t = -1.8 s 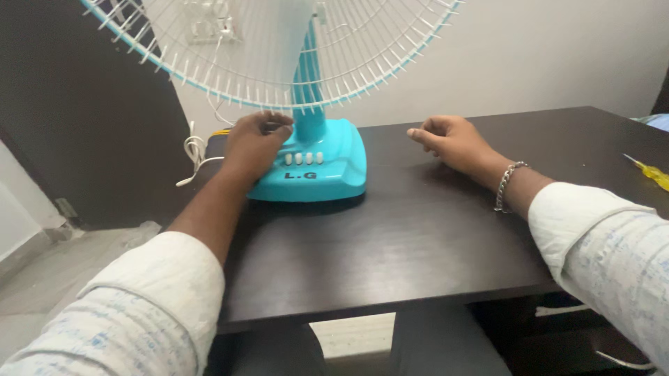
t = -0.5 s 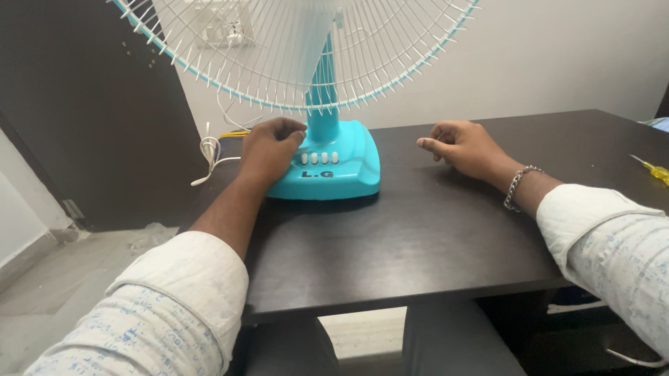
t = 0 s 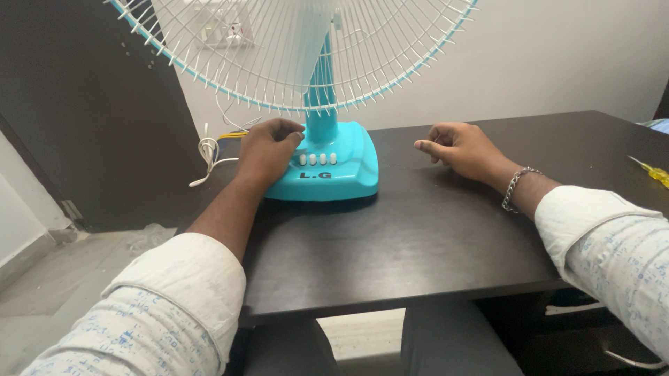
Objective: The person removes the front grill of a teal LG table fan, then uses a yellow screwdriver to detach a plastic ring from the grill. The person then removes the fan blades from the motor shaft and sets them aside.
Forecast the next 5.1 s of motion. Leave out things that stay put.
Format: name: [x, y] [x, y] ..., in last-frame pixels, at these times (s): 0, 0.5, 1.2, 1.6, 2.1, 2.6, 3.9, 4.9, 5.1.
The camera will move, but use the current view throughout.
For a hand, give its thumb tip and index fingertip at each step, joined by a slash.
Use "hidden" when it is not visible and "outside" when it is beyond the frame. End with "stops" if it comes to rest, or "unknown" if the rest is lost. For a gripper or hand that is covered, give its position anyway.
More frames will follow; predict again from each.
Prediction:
white wire front grill with teal rim: [295, 37] [295, 37] [295, 37] [295, 37] outside outside outside outside [663, 43]
left hand: [298, 136]/[299, 129] [293, 130]/[290, 121] [243, 109]/[244, 98] [189, 90]/[186, 79] outside outside outside [330, 29]/[329, 28] [369, 105]/[370, 80]
right hand: [418, 145]/[430, 153] [416, 145]/[427, 153] [416, 146]/[426, 149] [461, 72]/[447, 86] outside outside outside outside/[603, 59] outside/[651, 67]

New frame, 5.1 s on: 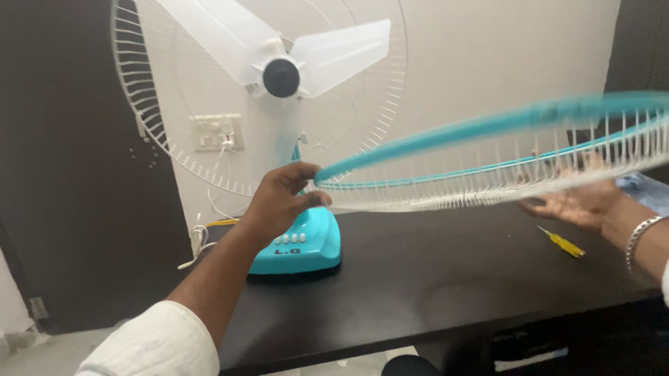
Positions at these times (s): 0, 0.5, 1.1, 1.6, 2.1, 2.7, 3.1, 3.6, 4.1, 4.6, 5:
white wire front grill with teal rim: [502, 162] [477, 227] [465, 240] [461, 244] [466, 240] [464, 235] [454, 225] [443, 221] [442, 222] [436, 220] [436, 220]
yellow screwdriver: [561, 242] [561, 242] [561, 242] [561, 242] [593, 246] [625, 208] [452, 257] [448, 251] [450, 253] [453, 254] [461, 251]
left hand: [328, 199]/[328, 180] [336, 213]/[343, 204] [338, 223]/[345, 213] [350, 213]/[335, 204] [376, 206]/[363, 203] [405, 273]/[409, 255] [394, 257]/[400, 241] [398, 258]/[400, 240] [402, 256]/[405, 241] [412, 258]/[417, 240] [421, 260]/[421, 243]
right hand: [580, 147]/[536, 162] [573, 175]/[556, 181] [563, 191]/[559, 195] [562, 234]/[562, 232] [600, 241]/[604, 240] [616, 192]/[609, 186] [466, 277]/[444, 256] [452, 268]/[442, 248] [454, 269]/[445, 252] [472, 263]/[466, 267] [479, 255]/[473, 273]

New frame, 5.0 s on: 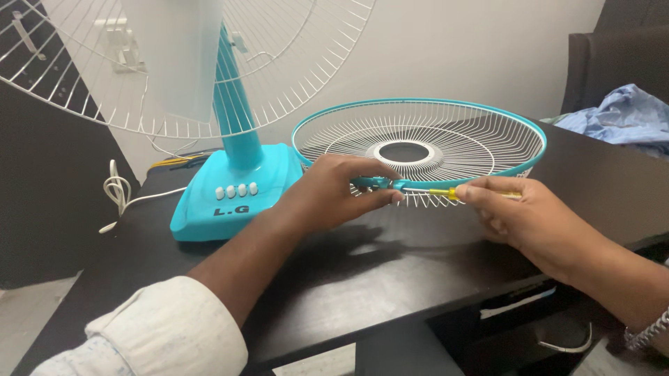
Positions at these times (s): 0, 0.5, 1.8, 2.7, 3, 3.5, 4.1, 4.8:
yellow screwdriver: [453, 194] [459, 187] [429, 179] [431, 175] [427, 175] [428, 180] [428, 180] [428, 173]
left hand: [398, 202]/[398, 180] [402, 201]/[397, 179] [381, 183]/[374, 163] stops
right hand: [466, 189]/[457, 210] [471, 187]/[459, 193] [436, 184]/[434, 179] [431, 177]/[425, 178] [444, 164]/[427, 171] [437, 168]/[434, 195] [437, 173]/[429, 177] [440, 175]/[441, 165]

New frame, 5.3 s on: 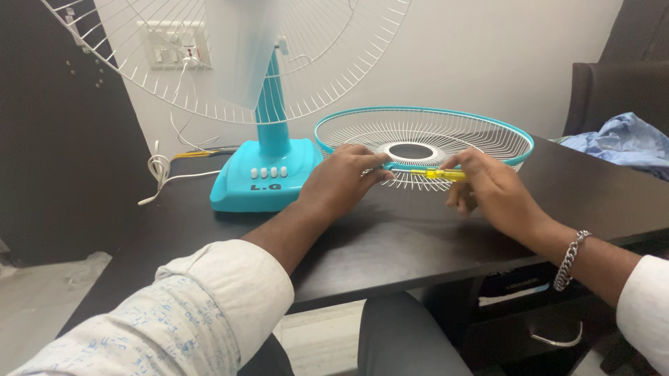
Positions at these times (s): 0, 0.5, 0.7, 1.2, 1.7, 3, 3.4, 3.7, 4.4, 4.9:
right hand: [460, 156]/[442, 171] [446, 174]/[440, 171] [461, 156]/[447, 173] [445, 181]/[438, 170] [452, 177]/[450, 170] [447, 178]/[444, 175] [457, 164]/[443, 175] [444, 186]/[443, 175] [447, 179]/[447, 170] [442, 184]/[440, 170]

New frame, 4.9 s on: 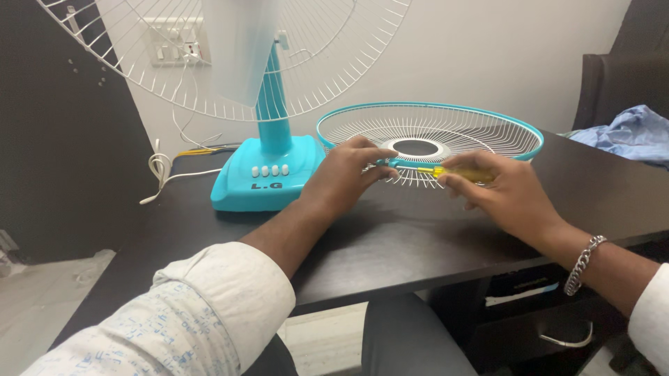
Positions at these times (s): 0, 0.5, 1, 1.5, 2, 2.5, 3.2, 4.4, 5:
yellow screwdriver: [444, 172] [447, 168] [445, 176] [447, 171] [448, 167] [446, 165] [447, 168] [449, 178] [449, 190]
right hand: [448, 180]/[446, 166] [452, 176]/[457, 156] [463, 163]/[455, 167] [466, 160]/[457, 167] [462, 168]/[456, 165] [466, 169]/[455, 161] [453, 176]/[451, 163] [451, 183]/[445, 181] [438, 176]/[435, 197]

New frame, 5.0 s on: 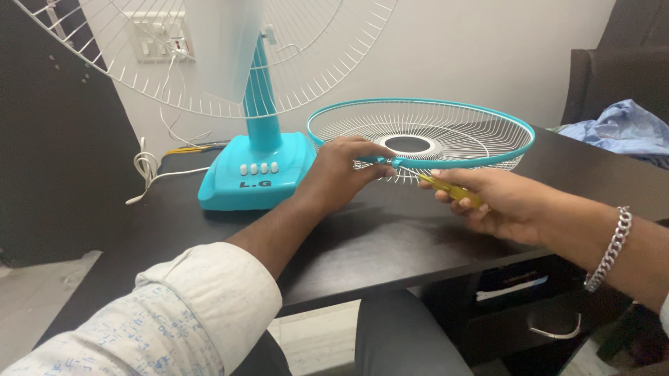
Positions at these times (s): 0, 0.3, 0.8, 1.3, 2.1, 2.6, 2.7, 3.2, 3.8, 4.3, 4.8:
yellow screwdriver: [444, 187] [434, 173] [443, 179] [444, 179] [446, 178] [448, 171] [448, 173] [442, 176] [444, 172] [441, 173] [446, 169]
right hand: [434, 173]/[430, 194] [434, 171]/[433, 185] [432, 186]/[442, 188] [444, 176]/[432, 179] [448, 171]/[446, 190] [443, 181]/[437, 162] [442, 183]/[441, 169] [443, 168]/[444, 188] [444, 185]/[444, 175] [450, 170]/[445, 186] [440, 182]/[439, 177]

